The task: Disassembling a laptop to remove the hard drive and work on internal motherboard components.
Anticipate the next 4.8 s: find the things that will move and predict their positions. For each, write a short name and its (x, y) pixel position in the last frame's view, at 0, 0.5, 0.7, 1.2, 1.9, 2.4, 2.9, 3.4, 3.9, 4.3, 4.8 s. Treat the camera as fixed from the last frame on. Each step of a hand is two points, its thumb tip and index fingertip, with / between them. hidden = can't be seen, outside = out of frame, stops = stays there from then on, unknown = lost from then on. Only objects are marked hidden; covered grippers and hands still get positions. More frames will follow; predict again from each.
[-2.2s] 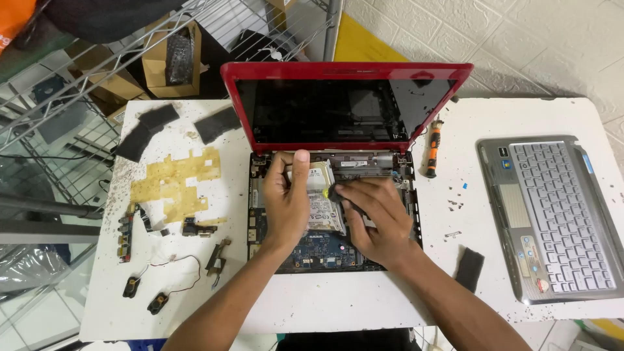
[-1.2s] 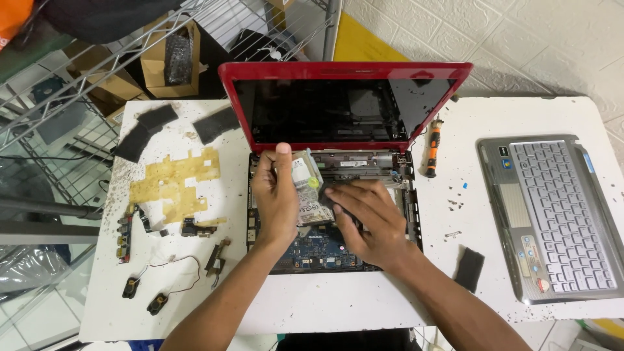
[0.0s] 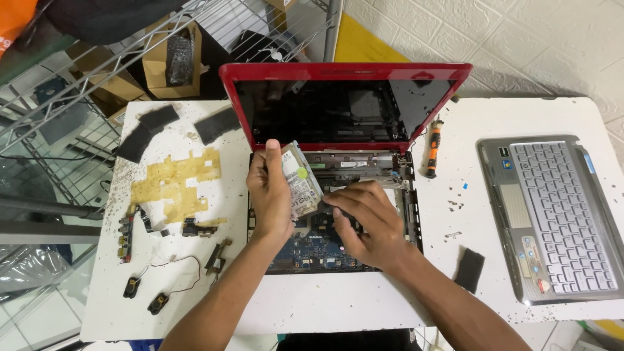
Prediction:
silver laptop hard drive: (293, 181) (306, 189) (294, 181) (314, 193) (313, 193) (314, 194) (293, 181) (300, 186) (315, 193) (313, 195) (294, 181)
black sandpaper piece: (330, 205) (342, 200) (339, 213) (350, 201) (351, 201) (352, 200) (341, 213) (345, 206) (355, 203) (354, 205) (344, 211)
left hand: (270, 145)/(280, 167) (287, 151)/(297, 166) (269, 143)/(281, 165) (299, 154)/(306, 164) (295, 153)/(303, 166) (301, 156)/(307, 167) (275, 146)/(281, 162) (282, 150)/(290, 164) (300, 158)/(305, 167) (297, 159)/(304, 169) (275, 147)/(282, 164)
right hand: (335, 207)/(324, 204) (338, 198)/(332, 194) (333, 211)/(326, 209) (342, 196)/(336, 195) (341, 197)/(336, 193) (343, 194)/(339, 190) (333, 208)/(328, 208) (337, 202)/(332, 198) (345, 197)/(340, 193) (345, 197)/(338, 194) (334, 207)/(329, 203)

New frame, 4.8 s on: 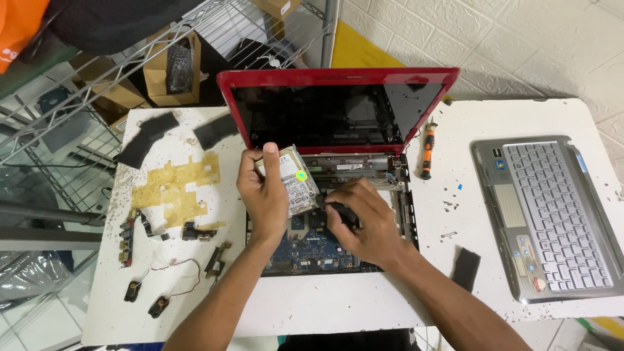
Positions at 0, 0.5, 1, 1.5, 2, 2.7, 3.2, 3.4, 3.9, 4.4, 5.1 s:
silver laptop hard drive: (290, 183) (299, 187) (310, 194) (313, 197) (297, 185) (306, 190) (296, 184) (311, 194) (296, 184) (291, 184) (311, 195)
black sandpaper piece: (338, 212) (342, 206) (348, 201) (351, 200) (341, 207) (345, 203) (340, 208) (350, 199) (339, 208) (336, 210) (345, 196)
left hand: (271, 150)/(278, 167) (285, 152)/(291, 166) (298, 159)/(302, 171) (306, 166)/(306, 177) (281, 151)/(287, 166) (296, 155)/(297, 167) (281, 150)/(287, 160) (305, 160)/(306, 171) (281, 149)/(285, 163) (276, 148)/(278, 166) (300, 160)/(304, 173)
right hand: (329, 208)/(324, 204) (332, 201)/(328, 197) (338, 192)/(332, 191) (341, 191)/(334, 188) (332, 202)/(326, 200) (334, 197)/(329, 194) (330, 202)/(326, 198) (339, 190)/(334, 186) (330, 204)/(325, 200) (326, 203)/(323, 201) (337, 188)/(331, 184)

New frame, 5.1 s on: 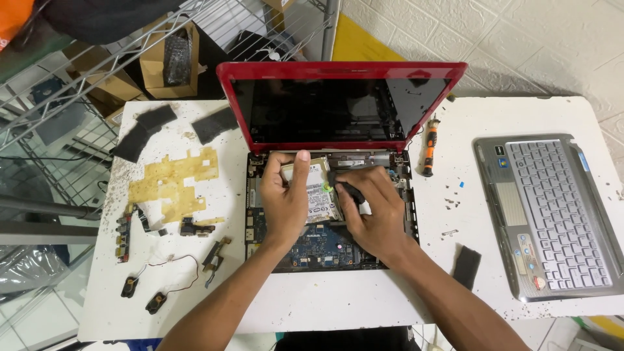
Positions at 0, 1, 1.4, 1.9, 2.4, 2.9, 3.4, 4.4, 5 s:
left hand: (303, 155)/(306, 168) (308, 153)/(309, 167) (318, 163)/(320, 176) (312, 158)/(315, 170) (318, 160)/(317, 172) (311, 157)/(312, 170) (312, 157)/(314, 169) (313, 159)/(316, 170) (306, 153)/(309, 164)

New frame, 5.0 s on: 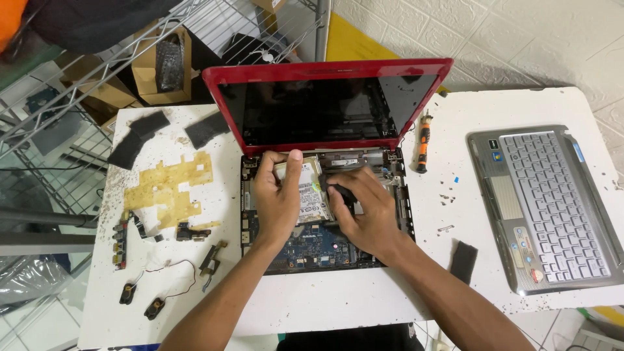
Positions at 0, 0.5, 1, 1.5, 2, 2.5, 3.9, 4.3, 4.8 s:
silver laptop hard drive: (303, 191) (284, 180) (296, 187) (303, 191) (299, 189) (287, 182) (298, 187) (314, 198) (315, 199)
black sandpaper piece: (339, 193) (333, 205) (336, 201) (340, 195) (337, 199) (333, 207) (338, 200) (348, 190) (348, 184)
left hand: (295, 155)/(299, 166) (268, 144)/(273, 161) (282, 150)/(287, 164) (296, 155)/(296, 167) (290, 154)/(292, 166) (273, 146)/(280, 159) (284, 152)/(289, 164) (311, 163)/(311, 174) (311, 163)/(313, 177)
right hand: (331, 187)/(326, 182) (319, 198)/(313, 196) (326, 193)/(320, 191) (332, 187)/(323, 183) (331, 192)/(323, 189) (322, 199)/(316, 196) (329, 195)/(323, 192) (338, 184)/(331, 181) (342, 178)/(334, 174)

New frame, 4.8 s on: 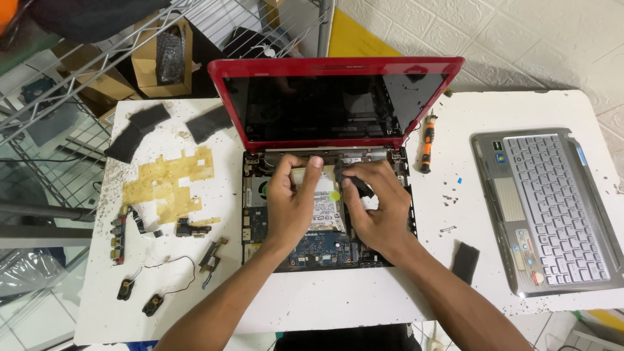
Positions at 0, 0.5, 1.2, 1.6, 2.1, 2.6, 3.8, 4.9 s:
silver laptop hard drive: (320, 198) (313, 194) (312, 193) (316, 196) (319, 198) (308, 184) (320, 200) (299, 193)
black sandpaper piece: (355, 183) (346, 184) (346, 185) (348, 181) (351, 179) (335, 179) (336, 179) (297, 195)
left hand: (318, 161)/(318, 175) (308, 159)/(311, 171) (305, 157)/(308, 167) (313, 161)/(314, 171) (320, 164)/(318, 174) (318, 164)/(301, 144) (288, 154)/(323, 158) (231, 154)/(302, 141)
right hand: (349, 178)/(341, 173) (342, 180)/(334, 174) (341, 181)/(332, 176) (344, 178)/(337, 172) (347, 176)/(341, 169) (340, 183)/(329, 173) (339, 193)/(328, 190) (300, 221)/(287, 203)

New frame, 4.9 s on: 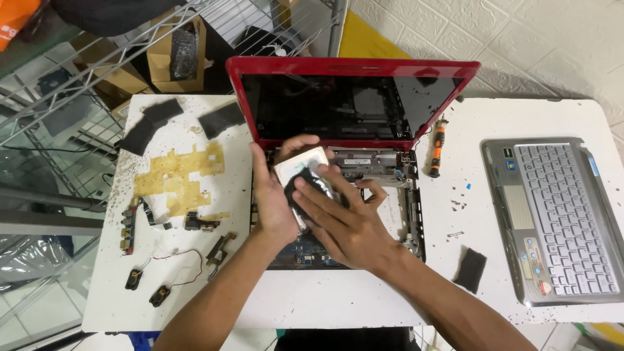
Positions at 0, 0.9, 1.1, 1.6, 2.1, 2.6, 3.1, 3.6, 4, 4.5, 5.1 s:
silver laptop hard drive: (309, 189) (305, 189) (307, 191) (311, 193) (311, 176) (297, 180) (295, 183) (294, 182) (304, 189) (318, 198) (323, 195)
black sandpaper piece: (307, 190) (313, 172) (317, 179) (301, 181) (300, 192) (297, 203) (304, 202) (312, 195) (306, 210) (315, 199) (312, 184)
left hand: (244, 147)/(314, 138) (244, 154)/(315, 139) (244, 161)/(316, 145) (268, 152)/(322, 150) (285, 128)/(323, 124) (254, 132)/(298, 132) (261, 153)/(292, 147) (267, 160)/(297, 148) (255, 140)/(324, 138) (269, 145)/(349, 161) (270, 156)/(281, 144)
right hand: (309, 216)/(297, 197) (314, 202)/(305, 177) (322, 195)/(311, 172) (305, 221)/(291, 199) (300, 230)/(292, 204) (306, 241)/(293, 215) (296, 237)/(308, 206) (305, 220)/(316, 189) (302, 246)/(296, 213) (302, 234)/(301, 199) (301, 214)/(300, 179)

